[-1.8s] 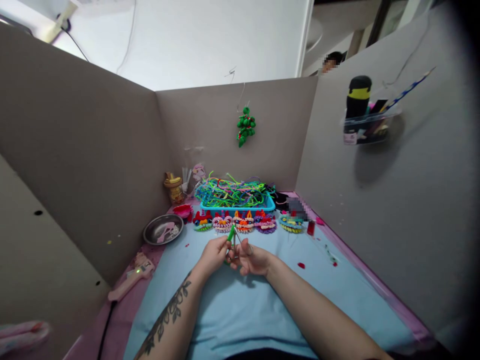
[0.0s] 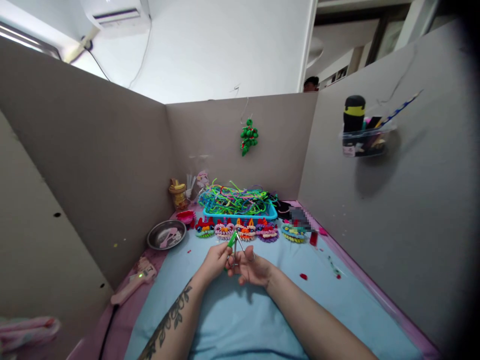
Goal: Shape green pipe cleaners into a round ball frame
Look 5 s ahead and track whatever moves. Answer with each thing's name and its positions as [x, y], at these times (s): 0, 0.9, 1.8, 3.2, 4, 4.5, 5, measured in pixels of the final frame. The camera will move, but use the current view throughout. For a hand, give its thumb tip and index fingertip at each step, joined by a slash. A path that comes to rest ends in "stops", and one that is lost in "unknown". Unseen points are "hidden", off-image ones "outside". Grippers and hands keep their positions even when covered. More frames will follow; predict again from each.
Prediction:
small metal scissors: [239, 249] [243, 247] [239, 254] [275, 221] [314, 254] [312, 259] [312, 259]
bunch of cut green pipe cleaners: [232, 241] [232, 241] [232, 243] [223, 236] [225, 234] [218, 231] [233, 244]
left hand: [233, 247]/[230, 258] [230, 249]/[231, 258] [229, 248]/[230, 257] [223, 243]/[225, 251] [225, 243]/[226, 249] [219, 238]/[221, 246] [230, 249]/[230, 259]
right hand: [249, 247]/[231, 263] [251, 244]/[246, 262] [249, 259]/[233, 265] [278, 220]/[268, 223] [325, 257]/[324, 261] [236, 351]/[219, 306] [249, 309]/[238, 289]

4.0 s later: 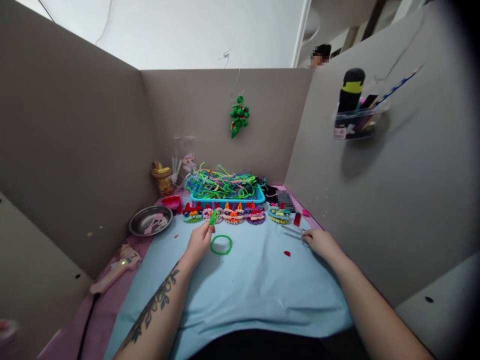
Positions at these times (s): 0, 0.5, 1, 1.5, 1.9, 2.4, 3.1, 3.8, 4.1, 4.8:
bunch of cut green pipe cleaners: [213, 219] [205, 216] [221, 228] [213, 228] [209, 224] [213, 227] [208, 222] [212, 224] [211, 220] [225, 230]
left hand: [213, 227]/[214, 234] [207, 223]/[208, 231] [218, 234]/[218, 242] [212, 235]/[210, 241] [208, 231]/[207, 235] [211, 233]/[209, 238] [208, 228]/[209, 236] [213, 232]/[214, 239] [213, 226]/[213, 235] [226, 235]/[226, 245]
right hand: [306, 237]/[305, 240] [223, 325]/[207, 287] [236, 288]/[225, 270] [242, 255]/[246, 235] [237, 254]/[236, 235] [238, 254]/[233, 239] [236, 237]/[235, 237] [281, 234]/[281, 238] [285, 228]/[284, 232] [223, 228]/[227, 234]

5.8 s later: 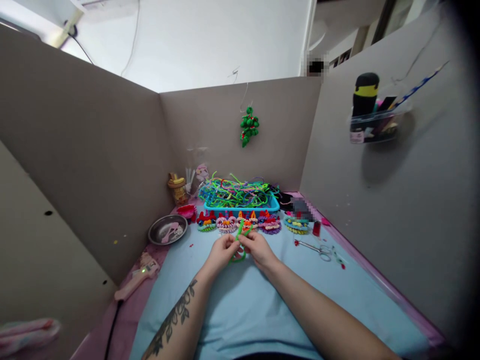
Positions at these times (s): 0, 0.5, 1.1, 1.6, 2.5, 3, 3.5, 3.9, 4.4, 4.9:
bunch of cut green pipe cleaners: [239, 232] [231, 226] [243, 233] [238, 236] [239, 238] [232, 235] [234, 234] [234, 234] [236, 234] [238, 236]
short green pipe cleaner: hidden [264, 238] [299, 248] stops
left hand: [241, 241]/[236, 245] [233, 235]/[230, 238] [244, 243]/[237, 245] [234, 235]/[232, 235] [243, 244]/[243, 247] [229, 231]/[228, 239] [235, 234]/[232, 241] [236, 235]/[234, 241] [237, 235]/[234, 242] [239, 238]/[237, 244]
right hand: [239, 235]/[243, 242] [256, 230]/[254, 226] [240, 239]/[243, 242] [248, 230]/[250, 233] [241, 240]/[248, 229] [238, 243]/[244, 223] [240, 239]/[243, 232] [240, 239]/[242, 237] [245, 230]/[247, 232] [240, 237]/[256, 240]

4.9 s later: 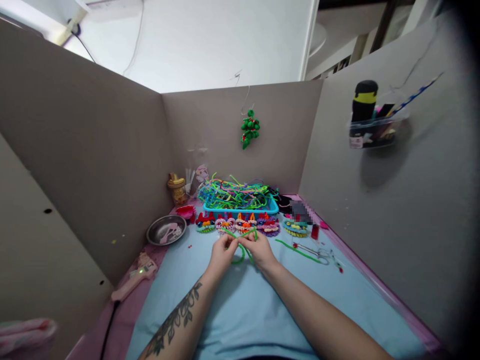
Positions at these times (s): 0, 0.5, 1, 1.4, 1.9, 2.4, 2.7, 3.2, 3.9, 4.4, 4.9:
bunch of cut green pipe cleaners: [237, 238] [243, 234] [239, 240] [238, 242] [238, 241] [238, 241] [237, 239] [219, 232] [231, 235] [235, 236] [235, 237]
left hand: [238, 240]/[236, 246] [235, 237]/[235, 239] [241, 243]/[238, 248] [239, 244]/[236, 249] [238, 243]/[236, 249] [239, 241]/[236, 248] [236, 240]/[234, 245] [222, 231]/[220, 239] [231, 238]/[232, 242] [234, 239]/[235, 243] [236, 240]/[233, 248]
right hand: [239, 239]/[255, 243] [243, 235]/[259, 238] [241, 241]/[251, 242] [242, 241]/[251, 243] [241, 237]/[245, 236] [242, 236]/[244, 238] [241, 235]/[243, 235] [273, 225]/[275, 217] [236, 241]/[243, 240] [237, 239]/[245, 237] [238, 242]/[242, 240]

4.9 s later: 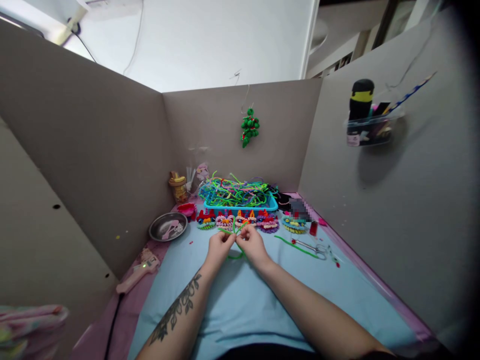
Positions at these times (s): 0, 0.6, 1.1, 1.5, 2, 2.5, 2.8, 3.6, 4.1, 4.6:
bunch of cut green pipe cleaners: [235, 233] [231, 231] [232, 231] [232, 232] [232, 232] [230, 230] [207, 224] [218, 227] stops
left hand: [236, 235]/[232, 243] [231, 230]/[228, 238] [233, 232]/[231, 238] [233, 232]/[229, 239] [232, 232]/[229, 238] [231, 231]/[229, 237] [207, 223]/[208, 228] [223, 229]/[222, 238] stops
right hand: [237, 238]/[242, 236] [236, 240]/[237, 236] [236, 245]/[237, 237] [236, 247]/[238, 238] [236, 248]/[238, 237] [236, 250]/[238, 236] [247, 262]/[239, 242] [225, 204]/[222, 200] [235, 199]/[232, 198] [238, 194]/[234, 194]

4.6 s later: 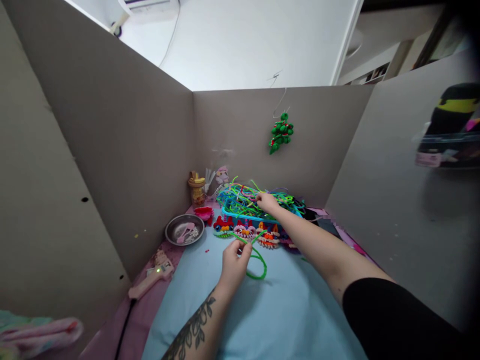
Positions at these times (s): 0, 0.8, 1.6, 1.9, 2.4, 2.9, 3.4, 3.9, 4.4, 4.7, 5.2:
bunch of cut green pipe cleaners: [247, 242] [247, 241] [243, 239] [237, 238] [251, 243] [244, 238] [259, 246] [259, 246] [259, 247] [259, 248] [265, 253]
long green pipe cleaner: hidden hidden [266, 151] [259, 258] [268, 266] [278, 243] [269, 256] [270, 259] [268, 261] [269, 262] [283, 306]
left hand: [250, 245]/[249, 254] [248, 245]/[247, 254] [245, 240]/[244, 248] [238, 235]/[237, 240] [253, 243]/[251, 248] [247, 238]/[245, 246] [262, 249]/[259, 255] [262, 249]/[258, 254] [261, 248]/[257, 254] [263, 248]/[258, 255] [270, 258]/[264, 265]
right hand: [260, 203]/[256, 201] [244, 207]/[241, 206] [277, 164]/[276, 159] [271, 263]/[262, 264] [273, 276]/[263, 265] [279, 256]/[274, 253] [268, 259]/[270, 258] [270, 259]/[264, 257] [269, 262]/[258, 253] [269, 264]/[257, 253] [287, 239]/[283, 241]

